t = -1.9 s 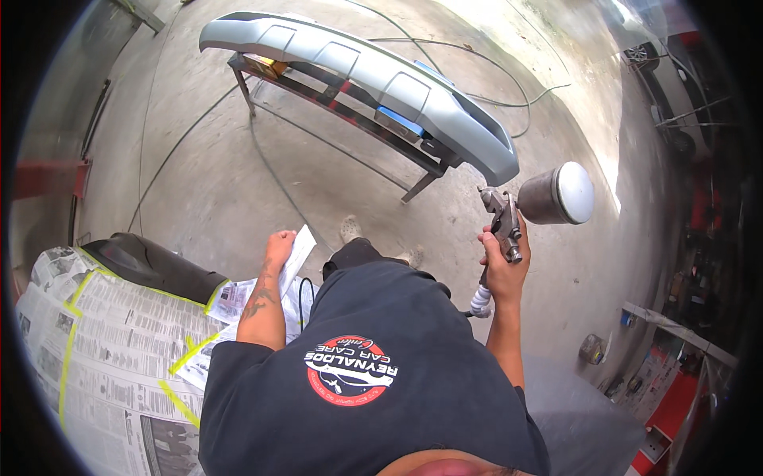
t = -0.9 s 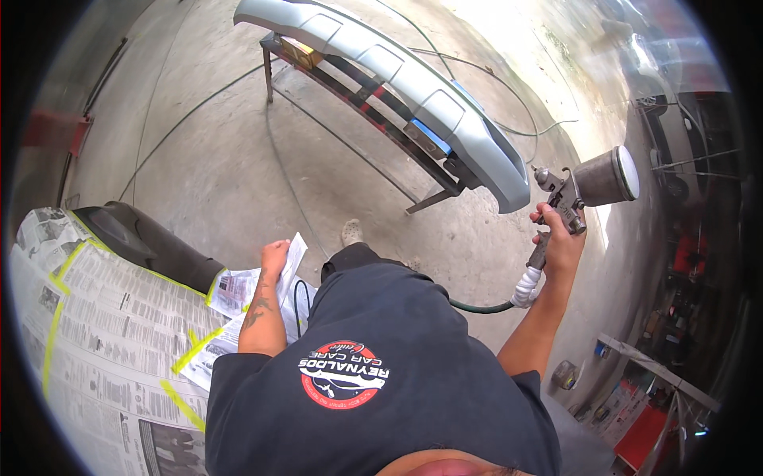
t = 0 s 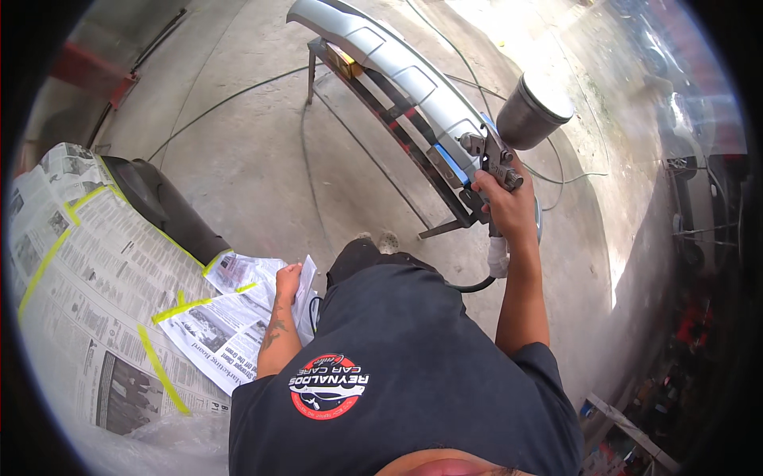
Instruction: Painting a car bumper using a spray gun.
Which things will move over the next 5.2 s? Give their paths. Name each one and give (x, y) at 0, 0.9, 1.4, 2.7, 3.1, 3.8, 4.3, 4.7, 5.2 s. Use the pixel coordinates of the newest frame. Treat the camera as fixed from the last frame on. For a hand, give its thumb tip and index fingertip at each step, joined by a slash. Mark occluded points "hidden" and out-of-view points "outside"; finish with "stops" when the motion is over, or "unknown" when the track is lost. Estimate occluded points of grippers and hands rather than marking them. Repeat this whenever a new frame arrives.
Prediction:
metal spray gun with paint cup: (505, 145) (467, 95) (383, 29) outside outside (277, 1) (262, 3) outside outside
folded white paper sheet: (305, 283) (281, 225) (252, 201) (224, 152) (215, 142) (206, 155) (193, 143) (183, 93) (167, 93)
green air hose: (476, 287) (426, 226) (350, 160) (292, 74) (249, 77) (219, 75) (217, 57) (233, 28) outside
left hand: (300, 260)/(302, 263) (276, 195)/(283, 199) (249, 172)/(256, 176) (226, 128)/(232, 134) (219, 119)/(223, 126) (206, 134)/(212, 139) (195, 121)/(200, 127) (191, 72)/(196, 78) (173, 85)/(175, 91)
right hand: (481, 169)/(495, 139) (436, 111)/(452, 91) (357, 48)/(378, 28) (341, 1)/(353, 0) (295, 13)/(310, 9) (256, 22)/(276, 5) (245, 19)/(261, 6) outside outside

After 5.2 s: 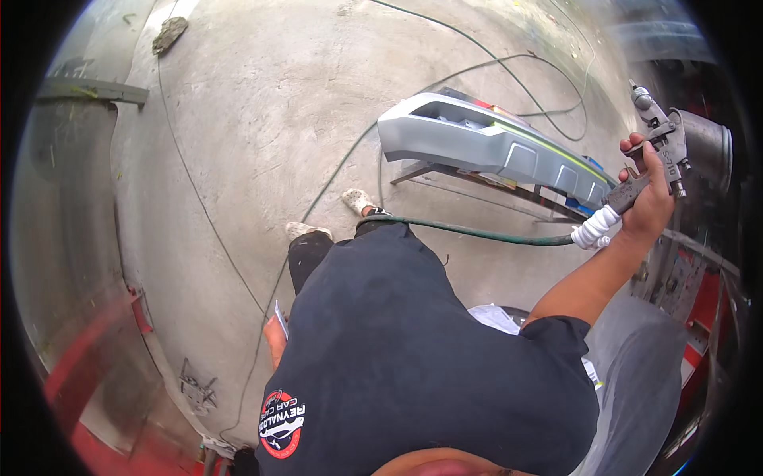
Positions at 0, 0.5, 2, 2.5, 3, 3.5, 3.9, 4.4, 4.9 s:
metal spray gun with paint cup: (670, 149) (491, 223) (312, 161) (260, 113) (354, 56) (361, 55) (337, 11) outside (507, 15)
folded white paper sheet: (281, 319) (162, 213) (196, 56) (230, 4) outside outside outside outside outside
green air hose: (483, 234) (307, 289) (180, 131) (184, 70) (260, 7) outside outside outside outside
left hand: (277, 306)/(283, 307) (166, 180)/(171, 186) (217, 38)/(214, 46) outside outside outside outside outside outside
right hand: (645, 145)/(645, 133) (451, 231)/(467, 224) (282, 138)/(305, 150) (252, 92)/(264, 106) (350, 38)/(361, 53) (374, 35)/(380, 65) (361, 5)/(358, 23) outside (506, 5)/(514, 21)

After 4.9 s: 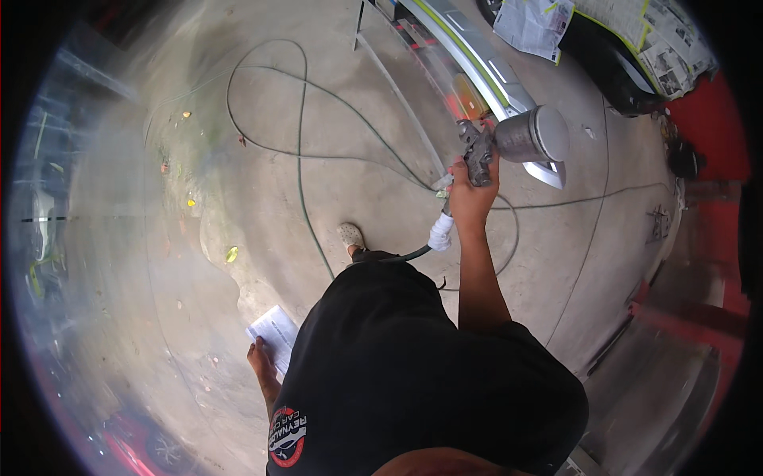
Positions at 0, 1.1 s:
metal spray gun with paint cup: (496, 145) (427, 139)
folded white paper sheet: (277, 336) (208, 240)
green air hose: (405, 257) (317, 207)
left hand: (259, 333)/(263, 335) (199, 216)/(202, 223)
right hand: (457, 156)/(481, 136) (387, 140)/(420, 131)

